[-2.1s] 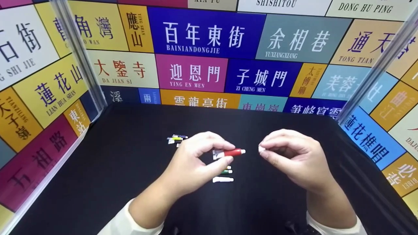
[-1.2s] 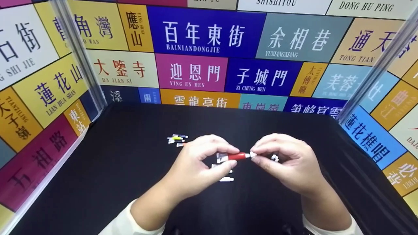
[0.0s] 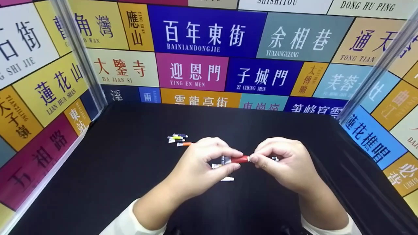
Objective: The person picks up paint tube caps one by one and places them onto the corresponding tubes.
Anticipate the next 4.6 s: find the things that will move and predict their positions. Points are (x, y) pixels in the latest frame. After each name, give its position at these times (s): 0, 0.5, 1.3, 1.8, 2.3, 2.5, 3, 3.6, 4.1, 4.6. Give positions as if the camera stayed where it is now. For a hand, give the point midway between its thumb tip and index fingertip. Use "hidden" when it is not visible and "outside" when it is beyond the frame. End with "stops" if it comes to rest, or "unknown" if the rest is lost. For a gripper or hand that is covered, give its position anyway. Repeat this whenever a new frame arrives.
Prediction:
red paint tube: (238, 159) (235, 154) (238, 156) (236, 152) (238, 154) (238, 154) (236, 152) (237, 148) (234, 144) (229, 149)
small white tube cap: (250, 159) (247, 152) (250, 154) (247, 150) (249, 152) (249, 152) (247, 150) (251, 147) (245, 142) (238, 148)
left hand: (246, 159) (242, 153) (244, 155) (243, 151) (244, 153) (244, 152) (242, 151) (239, 147) (234, 142) (230, 146)
right hand: (257, 158) (255, 156) (254, 151) (256, 153) (253, 151) (252, 150) (250, 149) (254, 146) (251, 141) (259, 135)

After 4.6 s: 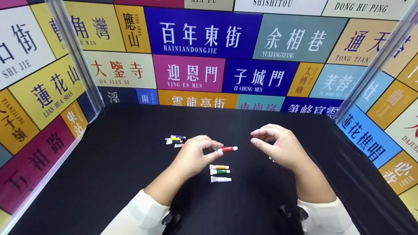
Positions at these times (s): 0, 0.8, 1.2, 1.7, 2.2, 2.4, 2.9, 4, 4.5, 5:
red paint tube: (226, 149) (219, 155) (221, 159) (221, 162) stops
small white tube cap: (235, 148) (227, 155) (228, 159) (228, 163) stops
orange paint tube: (180, 145) (180, 145) (180, 145) (180, 145) (180, 145) (180, 145) (180, 145) (188, 145) (184, 149) (187, 143)
left hand: (227, 147) (220, 153) (222, 156) (222, 159) (223, 161) (223, 160) (220, 155) (190, 143) (188, 147) (189, 143)
right hand: (256, 136) (271, 149) (274, 155) (276, 156) (277, 156) (278, 156) (280, 154) stops

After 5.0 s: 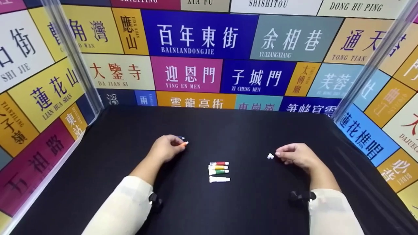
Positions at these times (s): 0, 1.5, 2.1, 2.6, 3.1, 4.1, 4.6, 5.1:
orange paint tube: (184, 144) (206, 130) (212, 123) (217, 123) (227, 132) (241, 150) (242, 156) (243, 158)
small white tube cap: (278, 153) (269, 135) (264, 135) (261, 137) (263, 138) (265, 154) (265, 160) (263, 159)
left hand: (188, 144) (212, 127) (219, 120) (225, 121) (236, 131) (251, 150) (253, 156) (253, 157)
right hand: (280, 151) (271, 132) (266, 133) (263, 135) (266, 138) (269, 152) (268, 159) (266, 159)

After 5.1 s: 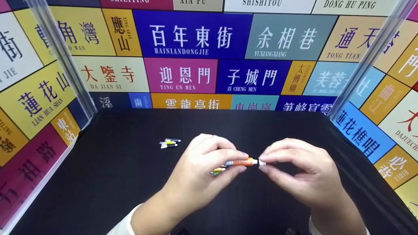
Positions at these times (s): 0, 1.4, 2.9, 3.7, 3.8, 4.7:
orange paint tube: (241, 163) (243, 163) (243, 161) (243, 160) (243, 160) (243, 147)
small white tube cap: (262, 163) (259, 162) (258, 160) (257, 159) (257, 159) (258, 145)
left hand: (252, 161) (254, 162) (252, 159) (253, 159) (252, 159) (246, 146)
right hand: (264, 163) (267, 155) (261, 158) (261, 157) (261, 156) (259, 143)

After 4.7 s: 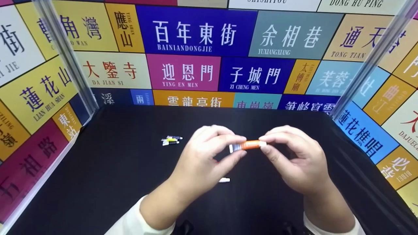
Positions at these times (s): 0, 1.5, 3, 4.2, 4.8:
orange paint tube: (248, 145) (220, 141) (219, 160) stops
small white tube cap: (263, 144) (227, 141) (226, 162) stops
left hand: (250, 144) (220, 139) (218, 155) (203, 138) (180, 130)
right hand: (264, 141) (266, 124) (269, 147) (276, 153) (276, 151)

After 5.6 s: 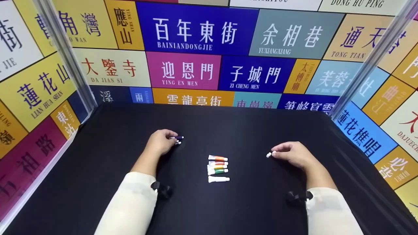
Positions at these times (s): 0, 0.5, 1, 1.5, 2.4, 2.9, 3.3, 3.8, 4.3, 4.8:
dark blue paint tube: (178, 138) (181, 131) (184, 125) (185, 121) (191, 112) (203, 113) (212, 116) (224, 124) (234, 135) (243, 142)
small white tube cap: (274, 153) (273, 145) (272, 140) (270, 139) (267, 143) (265, 147) (264, 151) (266, 155) (268, 144) (269, 141)
left hand: (181, 135) (184, 129) (187, 122) (189, 117) (195, 109) (206, 110) (215, 113) (226, 122) (235, 132) (245, 140)
right hand: (275, 150) (275, 142) (274, 136) (273, 135) (270, 141) (268, 144) (267, 149) (268, 153) (271, 143) (272, 140)

